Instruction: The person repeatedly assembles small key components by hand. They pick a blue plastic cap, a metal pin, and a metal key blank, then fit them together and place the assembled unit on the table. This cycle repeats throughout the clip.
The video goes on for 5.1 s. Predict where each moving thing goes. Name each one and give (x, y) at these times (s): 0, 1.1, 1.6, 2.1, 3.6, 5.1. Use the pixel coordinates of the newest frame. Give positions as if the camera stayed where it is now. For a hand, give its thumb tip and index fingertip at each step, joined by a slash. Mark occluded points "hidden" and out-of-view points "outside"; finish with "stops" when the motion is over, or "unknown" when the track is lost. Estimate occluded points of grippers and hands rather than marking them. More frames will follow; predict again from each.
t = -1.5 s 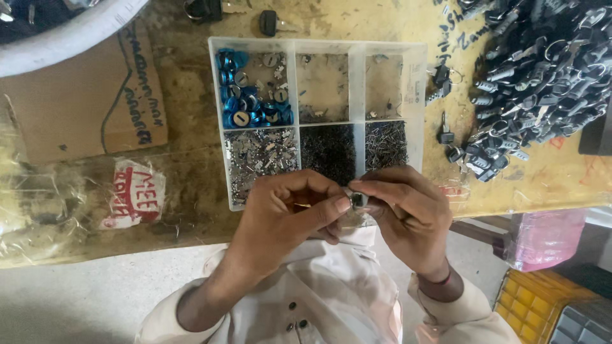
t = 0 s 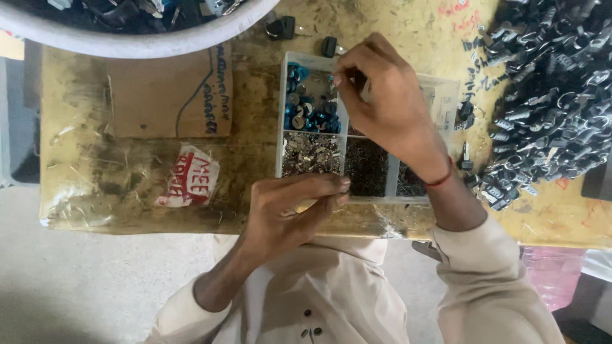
grey metal lock cylinder: hidden (382, 207) hidden hidden (412, 320) hidden
round blue lock cap: hidden (383, 205) (375, 203) (367, 201) (427, 314) hidden
black-headed key: (465, 161) (465, 161) (465, 161) (471, 174) hidden hidden
left hand: (337, 199)/(342, 188) (371, 222)/(369, 218) (346, 217)/(366, 196) (352, 208)/(367, 185) (377, 263)/(392, 205) (347, 195)/(352, 180)
right hand: (342, 82)/(342, 75) (395, 207)/(400, 196) (362, 211)/(370, 191) (465, 167)/(479, 165) (434, 305)/(405, 300) (363, 187)/(363, 168)

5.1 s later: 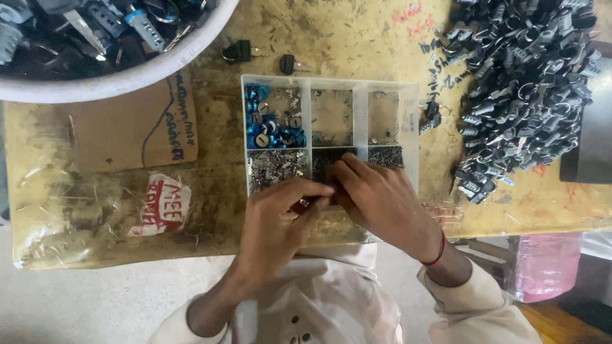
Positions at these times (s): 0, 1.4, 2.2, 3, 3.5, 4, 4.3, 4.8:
tiny silver metal lock part: (304, 202) (348, 211) (339, 206) (344, 205) (342, 217) (333, 228) (323, 229) hidden
left hand: (321, 204)/(325, 189) (337, 213)/(341, 199) (333, 212)/(336, 204) (340, 206)/(343, 199) (333, 219)/(339, 214) (325, 229)/(329, 223) (325, 234)/(330, 231) (329, 251)/(338, 235)
right hand: (339, 195)/(336, 177) (355, 218)/(360, 206) (384, 188)/(388, 177) (353, 216)/(365, 206) (346, 225)/(355, 213) (338, 227)/(352, 220) (339, 240)/(340, 227) (345, 249)/(341, 233)

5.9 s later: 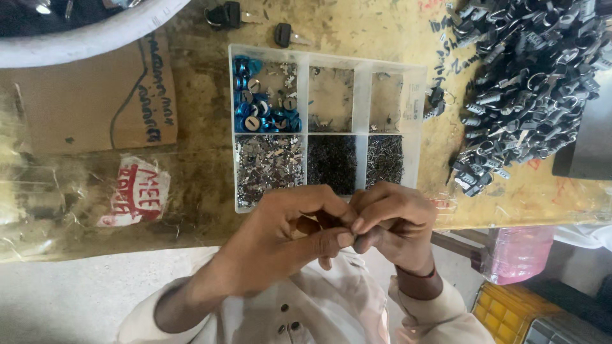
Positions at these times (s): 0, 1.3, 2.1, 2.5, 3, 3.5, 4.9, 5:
grey metal lock cylinder: (431, 113) (351, 207) (325, 204) (338, 214) (360, 186) (347, 200) (337, 192) (336, 191)
pair of black-headed keys on a ring: (438, 97) (371, 211) (509, 169) (432, 132) stops
tiny silver metal lock part: hidden (342, 218) (318, 218) (331, 228) (320, 208) (339, 208) hidden hidden
left hand: (347, 236)/(351, 230) (332, 217)/(340, 210) (310, 220)/(318, 204) (320, 229)/(330, 213) (310, 207)/(318, 203) (328, 209)/(333, 205) (342, 207)/(335, 186) (341, 205)/(334, 182)
right hand: (360, 241)/(365, 223) (363, 217)/(371, 196) (491, 161)/(497, 137) (378, 223)/(382, 195) (374, 183)/(356, 164) (348, 207)/(342, 188) (339, 204)/(348, 183) (334, 201)/(344, 176)

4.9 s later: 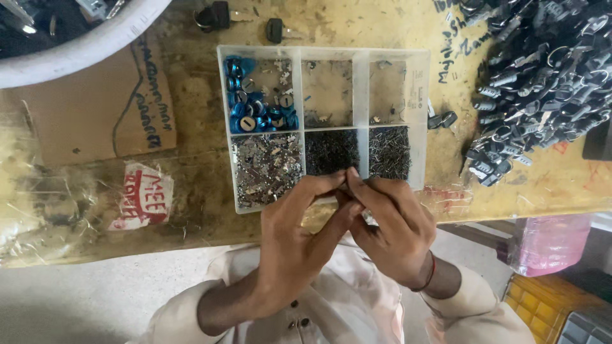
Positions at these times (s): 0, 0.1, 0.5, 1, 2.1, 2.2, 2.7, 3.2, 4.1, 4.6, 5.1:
grey metal lock cylinder: (340, 187) (339, 186) hidden hidden hidden hidden hidden hidden hidden (366, 297) (322, 223)
pair of black-headed keys on a ring: (440, 118) (440, 118) (440, 118) (440, 118) (440, 118) (440, 118) (440, 118) (471, 118) hidden hidden (368, 223)
round blue lock cap: hidden hidden hidden hidden hidden hidden (347, 188) (343, 187) (365, 253) (378, 293) (337, 219)
left hand: (346, 202)/(338, 181) (345, 200)/(337, 177) (318, 202)/(318, 182) (317, 220)/(326, 198) (334, 202)/(342, 178) (331, 206)/(350, 181) (334, 190)/(350, 172) (331, 187)/(345, 169) (327, 221)/(343, 184) (347, 274)/(349, 234) (322, 237)/(318, 204)
right hand: (345, 198)/(352, 177) (339, 196)/(347, 170) (285, 106)/(279, 92) (292, 75)/(299, 67) (345, 200)/(361, 172) (349, 203)/(367, 176) (441, 121)/(447, 110) (506, 104)/(489, 110) (368, 198)/(359, 169) (406, 294)/(359, 266) (355, 230)/(340, 188)

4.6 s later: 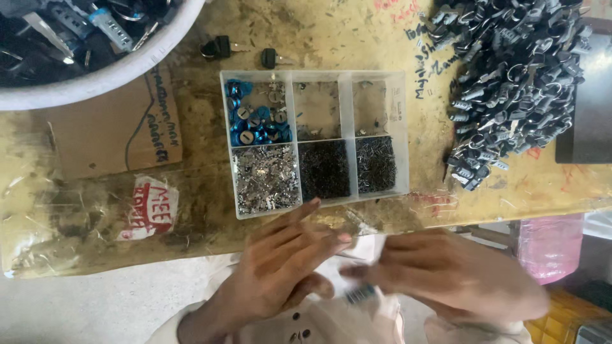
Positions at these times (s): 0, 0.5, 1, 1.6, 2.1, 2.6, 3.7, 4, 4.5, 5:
grey metal lock cylinder: (360, 294) (316, 226) hidden hidden hidden hidden hidden hidden hidden hidden
pair of black-headed keys on a ring: hidden (355, 218) (485, 43) hidden hidden hidden hidden hidden hidden hidden
round blue lock cap: (371, 290) (329, 222) hidden hidden hidden hidden hidden hidden hidden hidden
tiny silver metal lock part: hidden hidden hidden hidden hidden (276, 192) (340, 196) (337, 203) (332, 211) (330, 201)
left hand: (341, 273)/(341, 234) (317, 241)/(311, 209) (323, 229)/(330, 213) (264, 201)/(264, 192) (266, 200)/(262, 189) (270, 201)/(266, 188) (318, 217)/(333, 194) (326, 210)/(331, 197) (326, 209)/(330, 210) (324, 204)/(326, 203)
right hand: (398, 291)/(351, 263) (347, 233)/(330, 192) (466, 69)/(450, 39) (325, 196)/(326, 183) (323, 190)/(324, 178) (323, 189)/(325, 180) (344, 201)/(347, 191) (342, 209)/(351, 198) (365, 191)/(367, 181) (380, 174)/(380, 165)

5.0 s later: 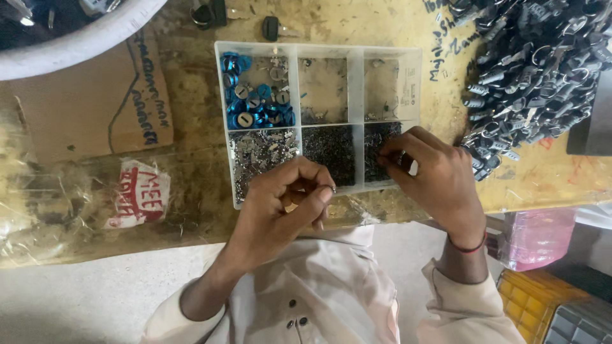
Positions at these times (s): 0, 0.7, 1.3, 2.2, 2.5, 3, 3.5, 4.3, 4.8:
tiny silver metal lock part: (334, 189) (340, 192) (366, 222) (349, 233) (324, 206) (321, 199) (322, 201) (322, 202) (321, 209)
left hand: (327, 192)/(329, 191) (334, 197)/(339, 191) (361, 225)/(360, 221) (339, 231)/(343, 231) (315, 207)/(320, 200) (312, 199)/(318, 193) (311, 202)/(316, 195) (312, 204)/(316, 197) (313, 212)/(317, 201)
right hand: (386, 160)/(387, 151) (347, 205)/(356, 194) (369, 220)/(379, 213) (359, 229)/(359, 204) (437, 129)/(436, 124) (379, 148)/(378, 135) (380, 149)/(387, 141) (400, 155)/(401, 147) (421, 149)/(420, 145)

